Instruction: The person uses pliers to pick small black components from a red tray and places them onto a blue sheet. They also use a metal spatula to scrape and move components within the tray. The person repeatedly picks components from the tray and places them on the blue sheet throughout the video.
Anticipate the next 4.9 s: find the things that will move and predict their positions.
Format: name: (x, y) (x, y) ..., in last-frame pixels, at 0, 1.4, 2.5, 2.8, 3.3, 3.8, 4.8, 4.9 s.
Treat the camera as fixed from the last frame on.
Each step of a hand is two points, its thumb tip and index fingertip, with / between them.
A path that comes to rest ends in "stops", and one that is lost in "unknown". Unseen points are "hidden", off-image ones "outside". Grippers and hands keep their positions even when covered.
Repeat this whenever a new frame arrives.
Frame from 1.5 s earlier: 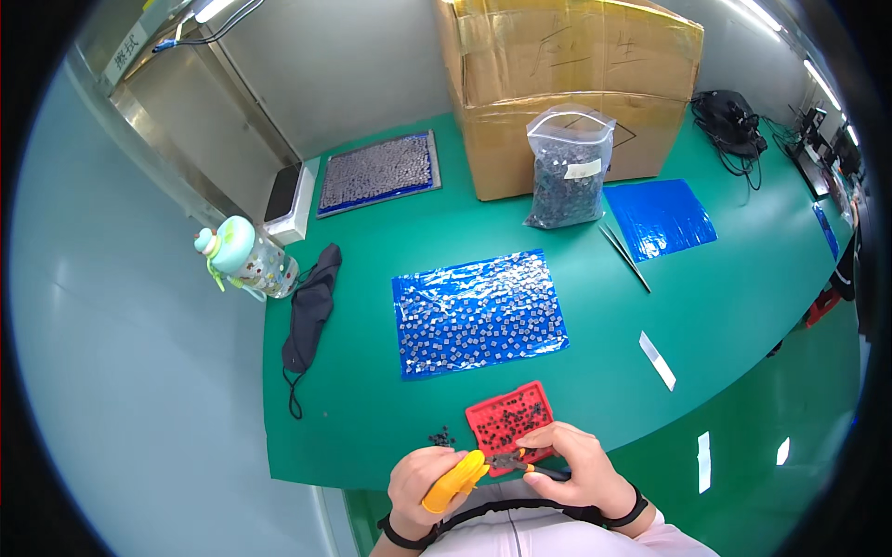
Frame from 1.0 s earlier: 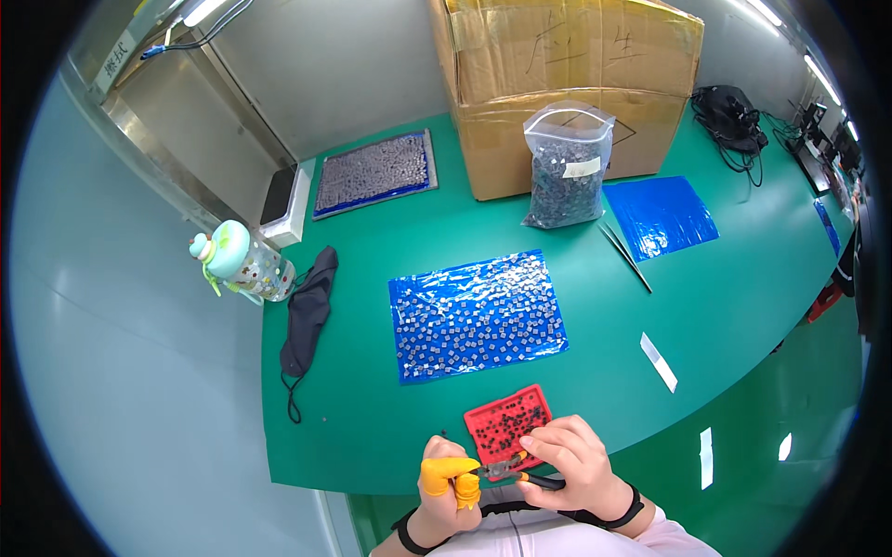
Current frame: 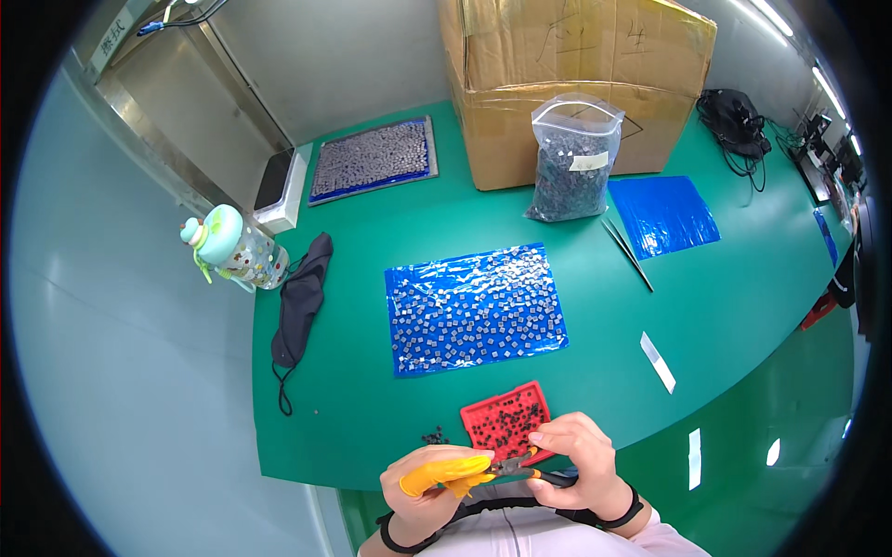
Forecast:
black-handled cutting pliers: (530, 466) (532, 466) (554, 421) (554, 421) (557, 419) (551, 419) stops
left hand: (473, 469)/(474, 454) (487, 468)/(483, 453) (437, 459)/(431, 440) (374, 352)/(373, 336) (387, 305)/(388, 295) (381, 326)/(380, 312) (422, 424)/(430, 416) (421, 423)/(429, 411)
right hand: (523, 478)/(533, 439) (528, 477)/(541, 436) (560, 438)/(563, 410) (562, 437)/(563, 410) (564, 437)/(568, 409) (560, 438)/(560, 411) stops

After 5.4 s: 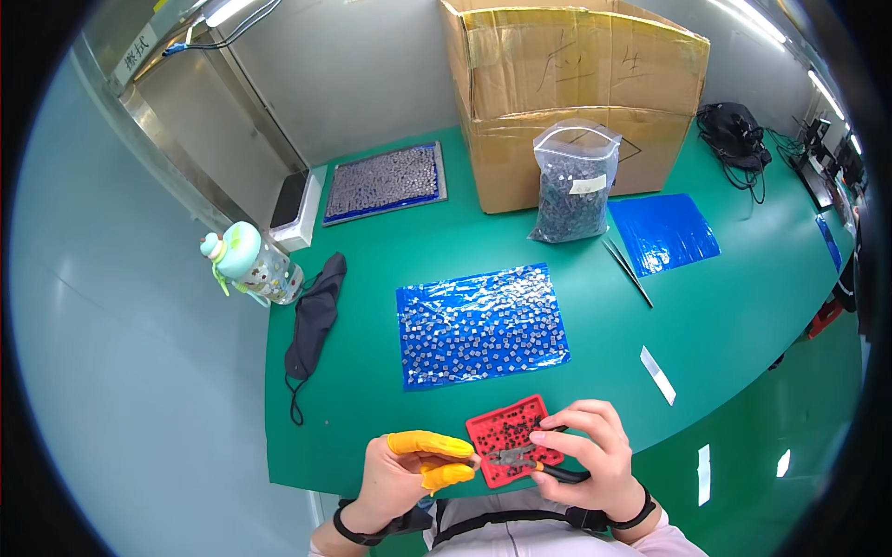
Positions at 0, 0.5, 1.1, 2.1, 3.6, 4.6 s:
black-handled cutting pliers: (534, 458) (538, 476) (537, 470) (538, 471) (551, 461) (582, 415)
small black component: (475, 462) (495, 479) (495, 472) (496, 473) (481, 467) hidden
left hand: (467, 475)/(464, 451) (484, 487)/(476, 459) (484, 472)/(470, 454) (493, 476)/(491, 463) (477, 469)/(479, 452) (422, 331)/(426, 321)
right hand: (536, 472)/(535, 438) (537, 488)/(535, 452) (536, 484)/(536, 449) (534, 483)/(534, 451) (547, 472)/(556, 441) (579, 430)/(588, 403)

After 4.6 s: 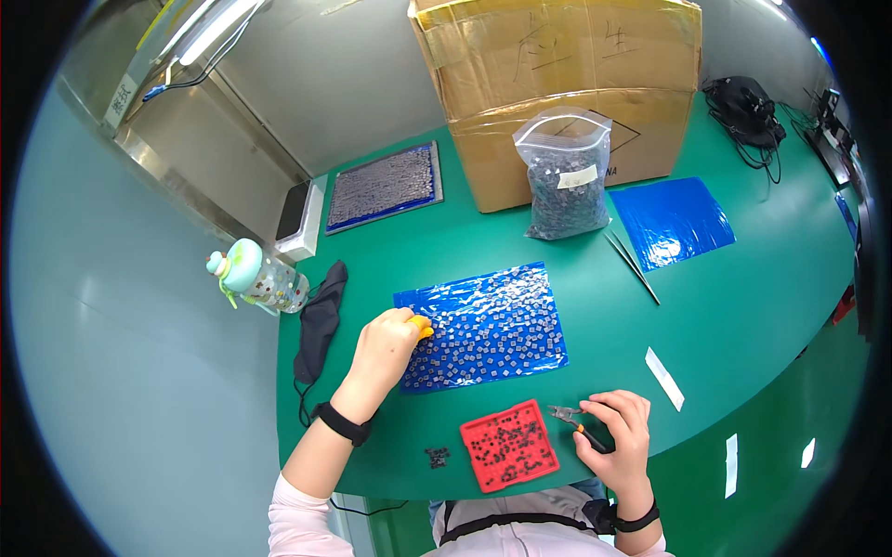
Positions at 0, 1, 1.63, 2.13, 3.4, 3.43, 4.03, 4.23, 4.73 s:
black-handled cutting pliers: (580, 421) (577, 421) (576, 419) (577, 419) (580, 422) (576, 426) (533, 479) stops
left hand: (419, 335)/(423, 325) (409, 369)/(420, 353) (415, 361)/(422, 344) (435, 453)/(443, 445) (429, 454)/(432, 442) (430, 461)/(432, 448) (457, 487)/(469, 466) (453, 491)/(467, 468) (464, 496)/(474, 474)
right hand: (578, 436)/(585, 409) (577, 437)/(583, 409) (579, 435)/(583, 408) (579, 437)/(583, 410) (578, 441)/(582, 412) (577, 444)/(579, 414) (531, 493)/(527, 458) stops

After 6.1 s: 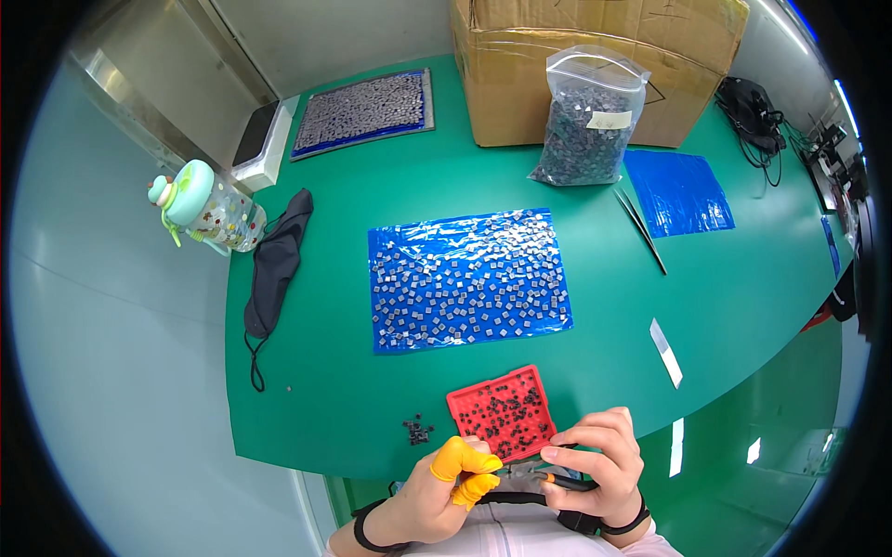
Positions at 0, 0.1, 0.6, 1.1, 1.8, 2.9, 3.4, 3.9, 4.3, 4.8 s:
black-handled cutting pliers: (542, 469) (541, 470) (552, 467) (544, 476) (547, 463) (549, 425) stops
left hand: (491, 478)/(489, 465) (491, 478)/(487, 467) (494, 473)/(495, 444) (499, 481)/(498, 472) (493, 476)/(488, 446) (407, 290)/(413, 274) (419, 275)/(432, 259) (416, 274)/(429, 259) (410, 273)/(423, 261) (448, 442)/(497, 424)
right hand: (541, 480)/(542, 453) (540, 480)/(542, 453) (546, 478)/(553, 447) (538, 484)/(545, 456) (540, 477)/(551, 443) (555, 440)/(558, 413) stops

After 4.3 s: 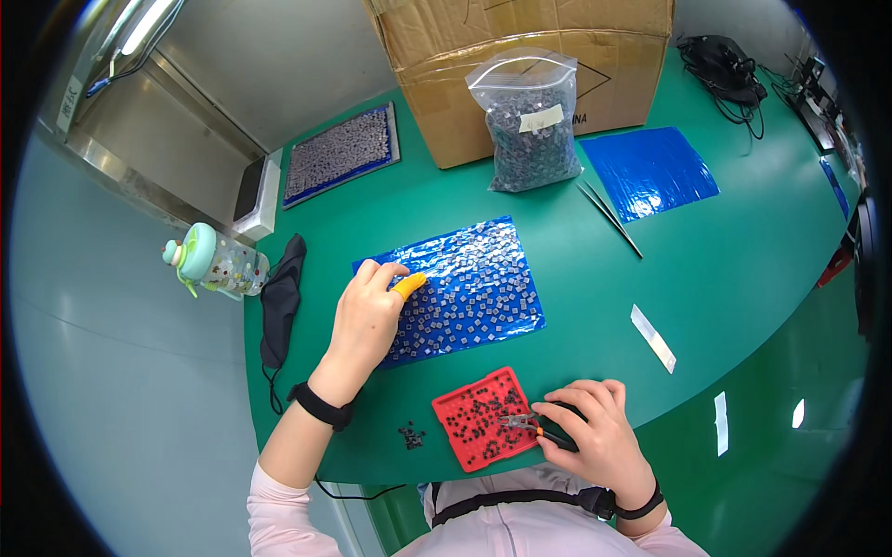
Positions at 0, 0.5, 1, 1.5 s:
left hand: (392, 296)/(402, 284) (435, 444)/(476, 424) (384, 441)/(388, 424) (391, 443)/(392, 431)

